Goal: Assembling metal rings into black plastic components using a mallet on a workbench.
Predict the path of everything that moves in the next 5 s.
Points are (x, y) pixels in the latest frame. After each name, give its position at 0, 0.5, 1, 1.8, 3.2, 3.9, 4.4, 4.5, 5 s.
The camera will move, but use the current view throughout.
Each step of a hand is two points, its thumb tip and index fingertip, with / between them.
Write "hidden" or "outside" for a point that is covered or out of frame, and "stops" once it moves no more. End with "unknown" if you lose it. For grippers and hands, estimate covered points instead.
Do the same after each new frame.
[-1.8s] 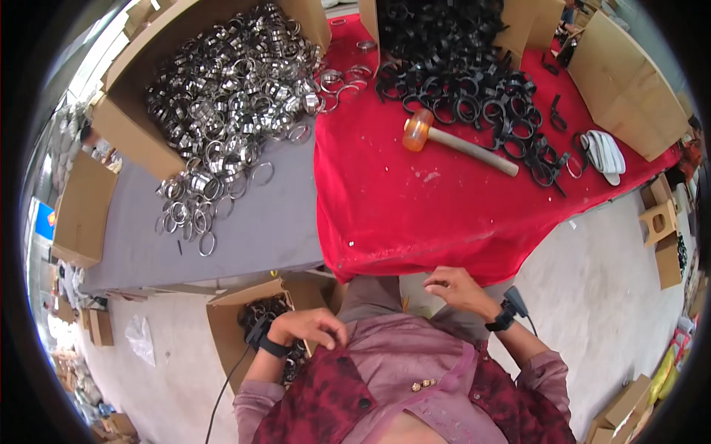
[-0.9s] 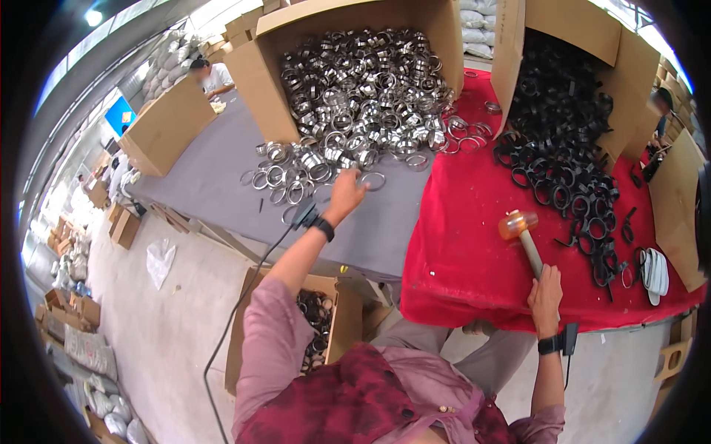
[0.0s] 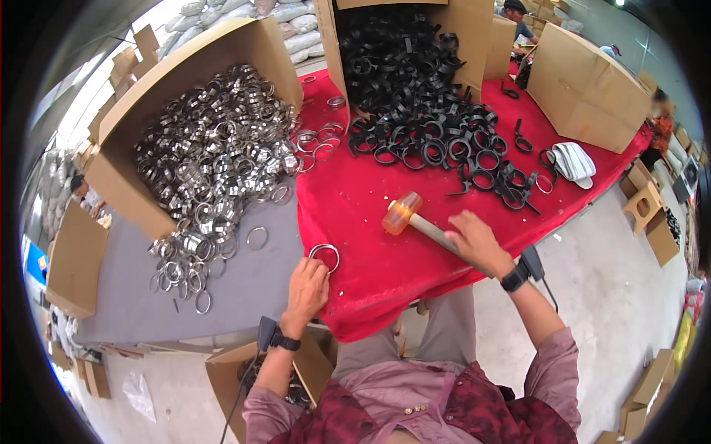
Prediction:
silver metal ring: (323, 259) (329, 262) (358, 267) (340, 266) (390, 294) (373, 288) (384, 293) (384, 293) (389, 277)
silver metal ring: hidden hidden hidden hidden (389, 294) (373, 289) (381, 295) (380, 294) (284, 272)
black plastic ring with handle: hidden hidden (437, 156) (372, 262) (399, 294) (399, 269) (393, 276) (392, 273) (399, 255)
left hand: (328, 279)/(325, 273) (345, 272)/(326, 246) (373, 281)/(358, 248) (353, 270)/(337, 247) (412, 315)/(377, 271) (401, 304)/(363, 267) (399, 312)/(373, 270) (399, 312)/(374, 271) (309, 287)/(273, 263)
right hand: (449, 237)/(453, 218) (438, 165)/(440, 162) (445, 156)/(448, 151) (395, 243)/(372, 222) (403, 299)/(396, 282) (410, 278)/(409, 264) (388, 282)/(387, 264) (389, 280)/(388, 263) (402, 263)/(404, 244)

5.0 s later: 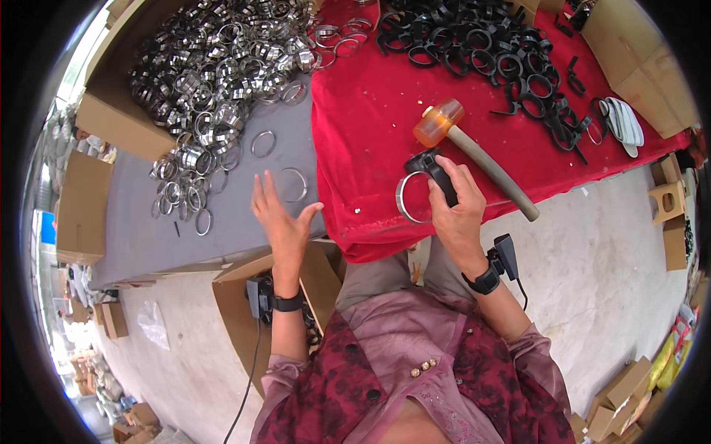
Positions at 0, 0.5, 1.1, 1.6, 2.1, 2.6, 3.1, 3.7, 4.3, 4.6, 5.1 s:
silver metal ring: (417, 198) (394, 210) (395, 204) (397, 216) (402, 211) (384, 202) (412, 207) (455, 234) (454, 239) (454, 239) (445, 239)
silver metal ring: (290, 184) (259, 184) stops
black plastic ring with handle: (432, 172) (410, 185) (404, 180) (406, 194) (405, 189) (408, 199) (419, 211) (454, 234) (452, 238) stops
left hand: (319, 203)/(275, 175) (409, 236)/(382, 182) (413, 234)/(381, 179) (370, 200)/(390, 184) (420, 241)/(386, 183) (393, 224)/(376, 176) (413, 234)/(411, 162) (455, 262)/(467, 187) (451, 265)/(464, 194) (449, 264)/(460, 195) (444, 267)/(447, 191)
right hand: (434, 183)/(439, 160) (410, 191)/(412, 167) (418, 190)/(414, 172) (418, 195)/(413, 186) (418, 194)/(418, 187) (434, 202)/(435, 192) (440, 215)/(434, 196) (468, 237)/(458, 211) (468, 242)/(456, 216) (469, 243)/(456, 215) (466, 236)/(453, 223)

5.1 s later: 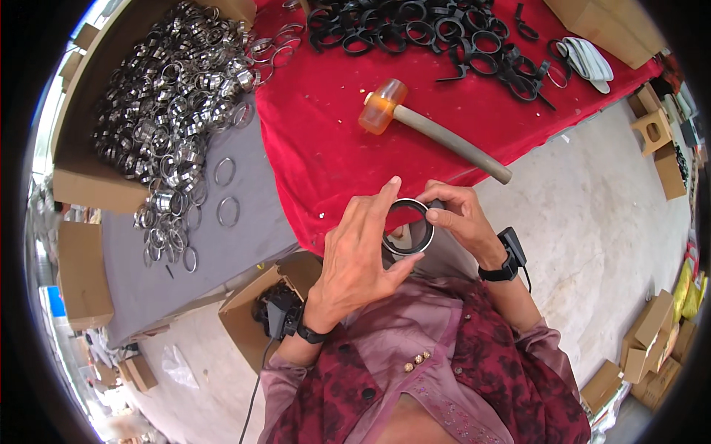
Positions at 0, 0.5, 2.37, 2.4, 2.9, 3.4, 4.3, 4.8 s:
mallet with orange head: (424, 127) (424, 127) (424, 127) (424, 127) (424, 127) (406, 134) (370, 161) (383, 172)
silver metal ring: (408, 226) (403, 219) (335, 216) (334, 216) (338, 213) (342, 211) (330, 221) (286, 215)
black plastic ring with handle: (411, 224) (407, 217) (338, 223) (337, 223) (340, 220) (344, 218) (333, 229) (290, 223)
left hand: (414, 255)/(393, 177) (395, 235)/(385, 198) (351, 252)/(349, 241) (350, 251)/(349, 240) (347, 247)/(357, 249) (351, 245)/(361, 247) (337, 255)/(344, 252) (314, 237)/(308, 244)
right hand: (429, 218)/(416, 206) (423, 213)/(420, 204) (358, 261)/(353, 235) (359, 262)/(352, 235) (436, 160)/(430, 130) (419, 182)/(408, 158) (414, 227)/(388, 165) (413, 234)/(400, 175)

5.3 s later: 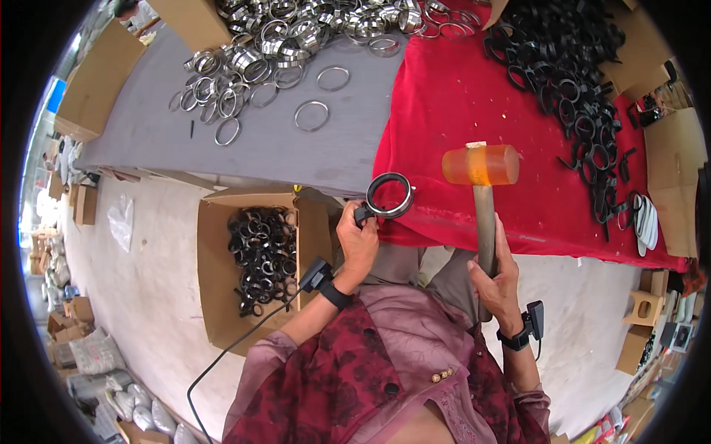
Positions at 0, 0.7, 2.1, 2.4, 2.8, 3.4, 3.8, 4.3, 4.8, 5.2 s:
mallet with orange head: (483, 202) (482, 208) (573, 170) (448, 183) (479, 173) (576, 151) (557, 220) (543, 153) (482, 205) (506, 197)
silver metal ring: (390, 194) (409, 185) (412, 193) (421, 194) (423, 192) (414, 194) (416, 191) (418, 192) (420, 192) (253, 228)
black plastic ring with handle: (384, 200) (405, 194) (410, 202) (419, 203) (421, 201) (412, 203) (414, 200) (416, 201) (418, 201) (264, 232)
left hand: (371, 212)/(367, 213) (396, 224)/(389, 225) (406, 231)/(408, 237) (412, 228)/(414, 235) (414, 226)/(415, 231) (412, 233)/(412, 235) (411, 231)/(411, 236) (411, 229)/(412, 236) (412, 232)/(412, 236) (292, 247)/(295, 234)
right hand: (475, 265)/(497, 213) (474, 268)/(495, 220) (534, 260)/(571, 202) (494, 241)/(491, 176) (493, 229)/(504, 216) (530, 230)/(542, 215) (510, 266)/(527, 256) (505, 226)/(520, 213) (494, 256)/(505, 240) (494, 249)/(504, 243)

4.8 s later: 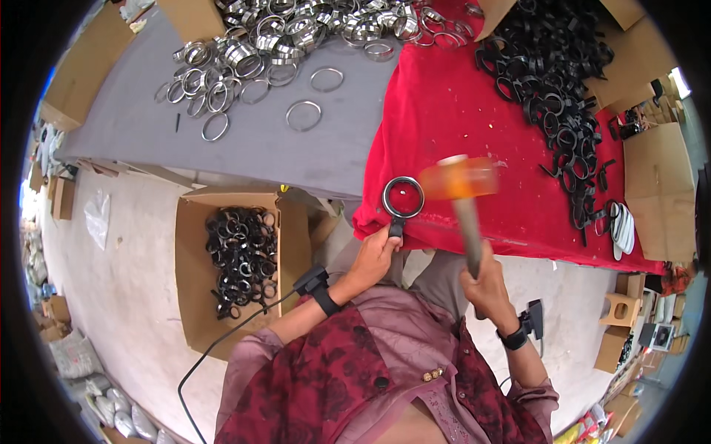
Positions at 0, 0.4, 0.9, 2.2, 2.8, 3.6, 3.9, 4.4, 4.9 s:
mallet with orange head: (465, 211) (483, 203) (496, 161) (513, 165) stops
silver metal ring: (403, 198) (235, 232) hidden hidden hidden hidden hidden hidden hidden
black plastic ring with handle: (401, 206) (246, 235) hidden hidden hidden hidden hidden hidden hidden
silver metal ring: hidden hidden hidden (390, 63) (426, 118) (451, 171) (453, 191) (453, 202) (456, 200)
silver metal ring: hidden hidden hidden (401, 84) (420, 160) stops
black plastic ring with handle: hidden hidden hidden hidden (520, 157) (520, 157) (520, 157) (520, 157) (516, 174)
left hand: (395, 236)/(394, 241) (275, 251)/(276, 238) (346, 228)/(350, 217) (386, 78)/(385, 76) (397, 118)/(402, 124) (437, 186)/(439, 186) (442, 220)/(442, 219) (436, 223)/(443, 219) (437, 212)/(438, 208)
right hand: (476, 259)/(486, 244) (475, 253)/(484, 247) (511, 177)/(519, 164) (516, 163)/(529, 139) (530, 168)/(540, 155) (524, 168)/(527, 169) (527, 168)/(532, 168) (530, 167)/(536, 163) (533, 145)/(530, 132)

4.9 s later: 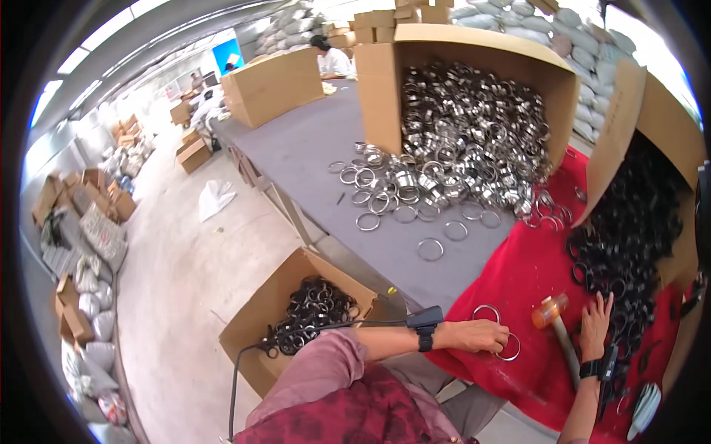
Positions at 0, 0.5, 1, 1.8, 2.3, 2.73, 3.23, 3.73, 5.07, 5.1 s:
silver metal ring: (507, 346) (512, 327) (506, 331) (495, 325) (511, 343) (495, 362) (505, 355) (493, 362) (515, 392) (515, 394)
black plastic ring with handle: (565, 342) (554, 356) (540, 372) (526, 368) (552, 371) (530, 366) (518, 383) (486, 396) (506, 398) (506, 400)
left hand: (489, 351)/(491, 348) (495, 328)/(495, 325) (495, 343)/(499, 339) (492, 339)/(500, 306) (494, 357)/(524, 307) (472, 371)/(527, 339) (488, 375)/(510, 322) (483, 377)/(503, 345) (493, 398)/(542, 379) (492, 401)/(543, 382)
right hand: (587, 317)/(587, 305) (610, 323)/(612, 315) (553, 375)/(560, 359) (533, 379)/(548, 362) (536, 369)/(536, 362) (511, 365)/(512, 366) (505, 371)/(504, 374) (482, 380)/(482, 378) (499, 414)/(516, 396) (500, 415)/(515, 398)

